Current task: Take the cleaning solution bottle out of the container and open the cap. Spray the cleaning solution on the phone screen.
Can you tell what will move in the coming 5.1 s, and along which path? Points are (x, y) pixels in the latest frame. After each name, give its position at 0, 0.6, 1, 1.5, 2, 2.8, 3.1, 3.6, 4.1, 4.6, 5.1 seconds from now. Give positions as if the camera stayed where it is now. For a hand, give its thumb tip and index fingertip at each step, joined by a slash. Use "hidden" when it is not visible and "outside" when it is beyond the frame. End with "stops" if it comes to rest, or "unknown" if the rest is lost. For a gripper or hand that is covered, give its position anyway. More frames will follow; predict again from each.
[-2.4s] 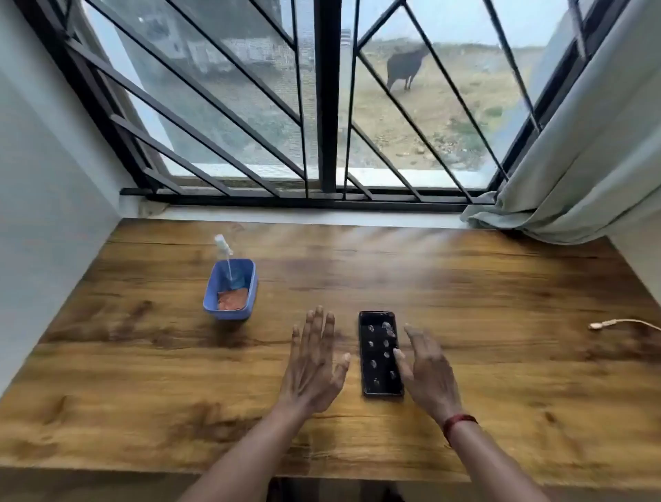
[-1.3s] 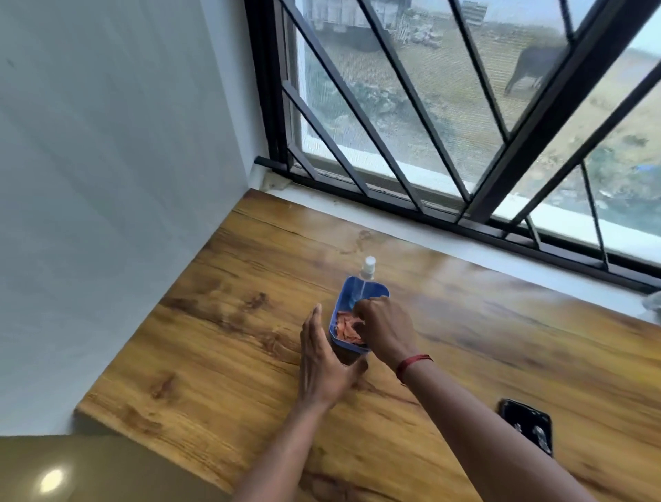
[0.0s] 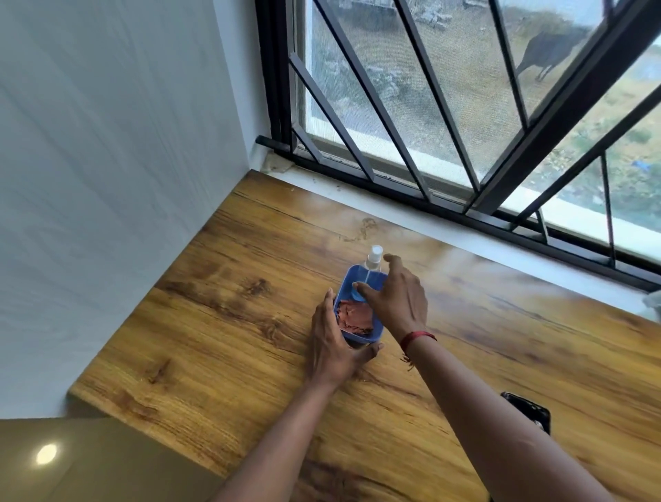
small clear spray bottle with blue liquid: (368, 275) (416, 295) (521, 416) outside outside (543, 485) (516, 491) outside outside outside (629, 481)
small clear bottle cap: (376, 253) (456, 257) (565, 370) (653, 471) (526, 428) (391, 382) stops
black smartphone: (531, 414) (531, 414) (531, 414) (531, 414) (531, 414) (531, 414) (531, 414) (531, 414) (520, 456) (507, 439) (498, 339)
left hand: (386, 344)/(326, 291) (395, 345)/(336, 276) (454, 375)/(446, 345) (641, 454)/(638, 448) (628, 360)/(611, 367) (400, 386)/(392, 367) (394, 384)/(384, 359) (480, 452)/(461, 429) (523, 431)/(509, 439) (521, 406)/(524, 418) (506, 312)/(532, 323)
right hand: (358, 283)/(383, 263) (427, 276)/(416, 264) (524, 377)/(504, 368) (623, 477)/(612, 480) outside (534, 461)/(540, 446) (501, 472)/(512, 456) (566, 474)/(613, 444) (571, 481)/(604, 457) (571, 477)/(598, 449) (612, 438)/outside

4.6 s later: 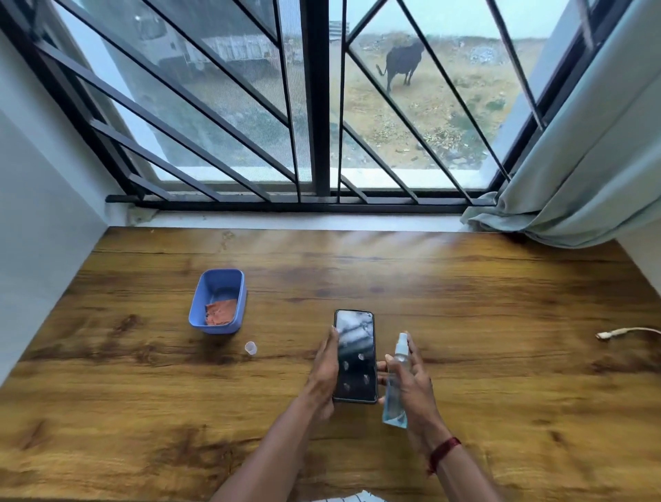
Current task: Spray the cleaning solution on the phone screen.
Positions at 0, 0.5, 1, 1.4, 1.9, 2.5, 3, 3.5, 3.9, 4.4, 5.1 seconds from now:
small clear spray bottle with blue liquid: (398, 385) (397, 337) (378, 305) (389, 308) (384, 310) (391, 317) (378, 298) (376, 297) (379, 300) (386, 327) (416, 357)
black smartphone: (355, 356) (299, 277) (308, 281) (313, 281) (314, 285) (314, 284) (313, 280) (313, 281) (313, 281) (318, 296) (349, 346)
left hand: (335, 322)/(357, 334) (270, 253)/(312, 257) (281, 258)/(327, 269) (285, 259)/(330, 269) (289, 263)/(329, 272) (287, 261)/(329, 270) (289, 259)/(330, 267) (287, 259)/(327, 266) (287, 260)/(328, 268) (291, 275)/(334, 285) (332, 313)/(337, 322)
right hand: (387, 359)/(408, 332) (379, 313)/(393, 268) (366, 299)/(364, 257) (373, 298)/(381, 251) (370, 291)/(380, 264) (377, 292)/(392, 256) (363, 294)/(372, 250) (365, 294)/(367, 249) (367, 296)/(371, 252) (374, 325)/(375, 285) (410, 348)/(433, 312)

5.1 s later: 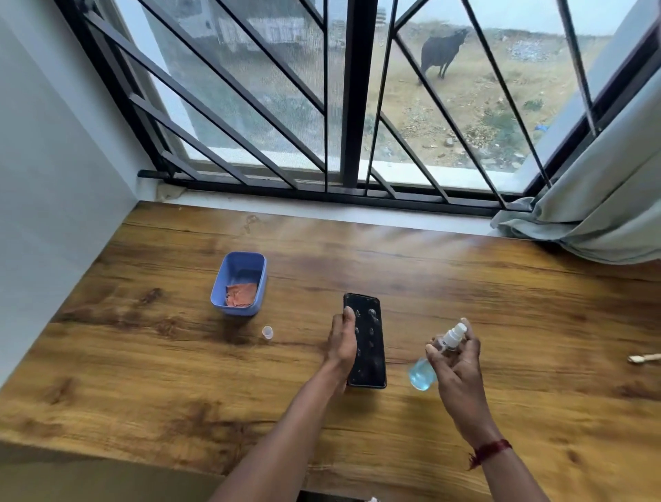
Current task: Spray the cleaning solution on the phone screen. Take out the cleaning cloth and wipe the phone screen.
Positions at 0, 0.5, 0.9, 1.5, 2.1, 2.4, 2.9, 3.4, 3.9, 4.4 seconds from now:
small clear spray bottle with blue liquid: (435, 359) (451, 355) (443, 349) (308, 304) (273, 299) stops
black smartphone: (366, 341) (381, 343) stops
orange cleaning cloth: (241, 295) (241, 295) (241, 295) (241, 295) (241, 295) (241, 295) (241, 295) (241, 295) (225, 283) (208, 268)
left hand: (352, 306)/(355, 315) (406, 347)/(357, 317) (407, 354)/(350, 318) (295, 346)/(282, 337) (246, 331)/(245, 325) (250, 327)/(247, 321) (224, 319)/(222, 317) (203, 295)/(199, 292) (213, 295)/(212, 291) (192, 288)/(195, 290)
right hand: (429, 350)/(457, 316) (445, 356)/(475, 316) (439, 354)/(453, 321) (307, 310)/(310, 288) (273, 307)/(272, 287) (274, 309)/(278, 275) (255, 320)/(254, 303) (233, 278)/(233, 277) (226, 288)/(232, 284) (208, 264)/(212, 273)

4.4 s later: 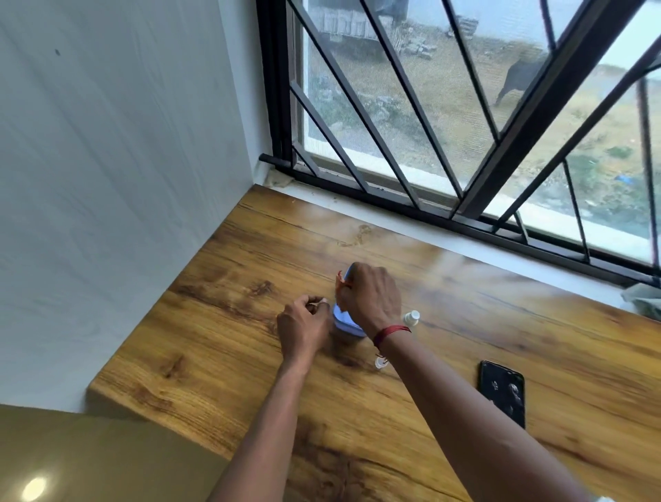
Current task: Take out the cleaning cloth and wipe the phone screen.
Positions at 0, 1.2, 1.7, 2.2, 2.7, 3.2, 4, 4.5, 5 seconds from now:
black smartphone: (503, 396) (503, 396) (503, 396) (497, 416) (473, 401) (500, 350) (522, 353) (518, 347) (512, 341)
orange cleaning cloth: (341, 282) (508, 449) (558, 448) (539, 420) (527, 405) (560, 326) (541, 300) (535, 305) (526, 310)
left hand: (323, 299)/(322, 300) (501, 477)/(514, 462) (502, 432)/(492, 415) (498, 370)/(495, 388) (458, 365)/(491, 387) (504, 322)/(519, 336) (544, 318)/(553, 316) (536, 317)/(543, 314) (528, 317)/(544, 321)
right hand: (349, 280)/(351, 290) (544, 453)/(503, 452) (566, 455)/(566, 450) (553, 422)/(544, 413) (541, 407)/(528, 400) (573, 322)/(570, 320) (552, 315)/(552, 298) (552, 327)/(547, 311) (530, 327)/(535, 316)

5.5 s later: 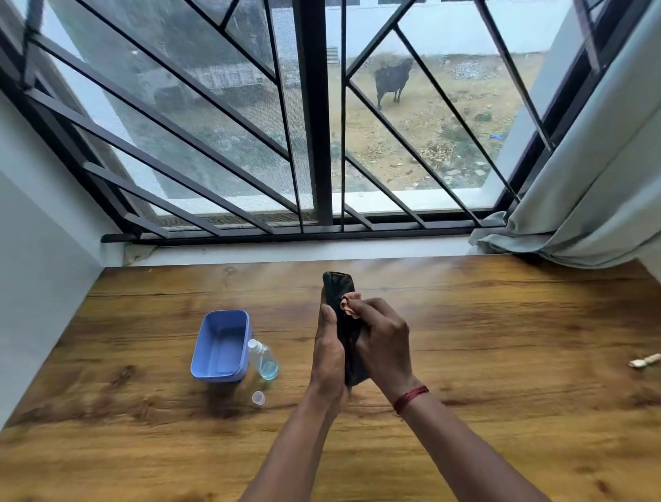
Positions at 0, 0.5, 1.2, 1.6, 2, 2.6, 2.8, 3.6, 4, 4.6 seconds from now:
black smartphone: (345, 328) (340, 329) (336, 325) (328, 315) (329, 322) (324, 318) (325, 317) (336, 316) (336, 329) (333, 329)
orange cleaning cloth: (350, 304) (348, 312) (349, 321) (339, 333) (343, 340) (342, 350) (343, 354) (335, 336) (365, 329) (360, 348)
left hand: (333, 306)/(355, 300) (324, 306)/(357, 305) (317, 301)/(358, 310) (314, 299)/(359, 311) (310, 299)/(349, 310) (305, 297)/(342, 306) (303, 297)/(341, 307) (319, 307)/(359, 316) (312, 307)/(350, 309) (307, 306)/(348, 310)
right hand: (354, 313)/(350, 302) (355, 320)/(347, 309) (354, 328)/(350, 317) (348, 346)/(338, 334) (362, 351)/(344, 336) (358, 361)/(343, 346) (358, 365)/(341, 351) (342, 341)/(333, 331) (374, 334)/(364, 323) (372, 352)/(358, 344)

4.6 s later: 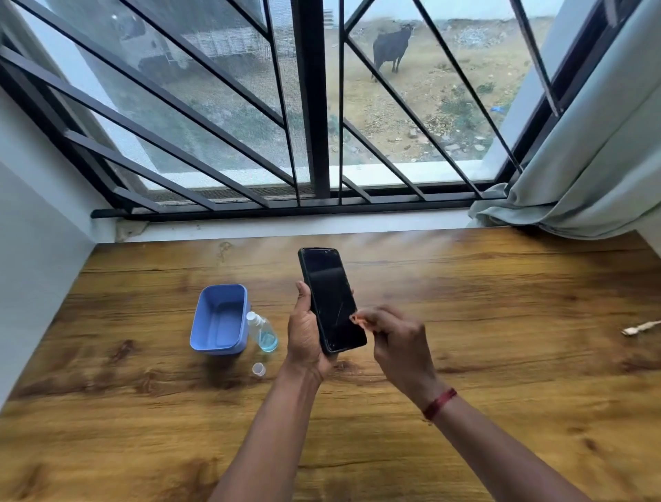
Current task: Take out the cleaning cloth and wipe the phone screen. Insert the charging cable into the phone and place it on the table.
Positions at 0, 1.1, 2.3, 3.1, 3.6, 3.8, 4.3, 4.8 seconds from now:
black smartphone: (333, 300) (323, 295) (352, 328) (375, 363) (366, 363) stops
orange cleaning cloth: (359, 319) (363, 308) (375, 352) (415, 379) (377, 381) (333, 384) (260, 400) (249, 404)
left hand: (305, 277)/(346, 282) (295, 274)/(334, 276) (330, 302)/(368, 317) (392, 360)/(343, 337) (396, 375)/(345, 346) (333, 401)/(317, 381) (248, 407)/(240, 397) (221, 411)/(214, 414)
right hand: (371, 322)/(358, 315) (368, 315)/(362, 300) (373, 343)/(372, 336) (418, 363)/(416, 359) (387, 370)/(386, 364) (342, 375)/(341, 369) (269, 391)/(267, 390) (281, 393)/(284, 384)

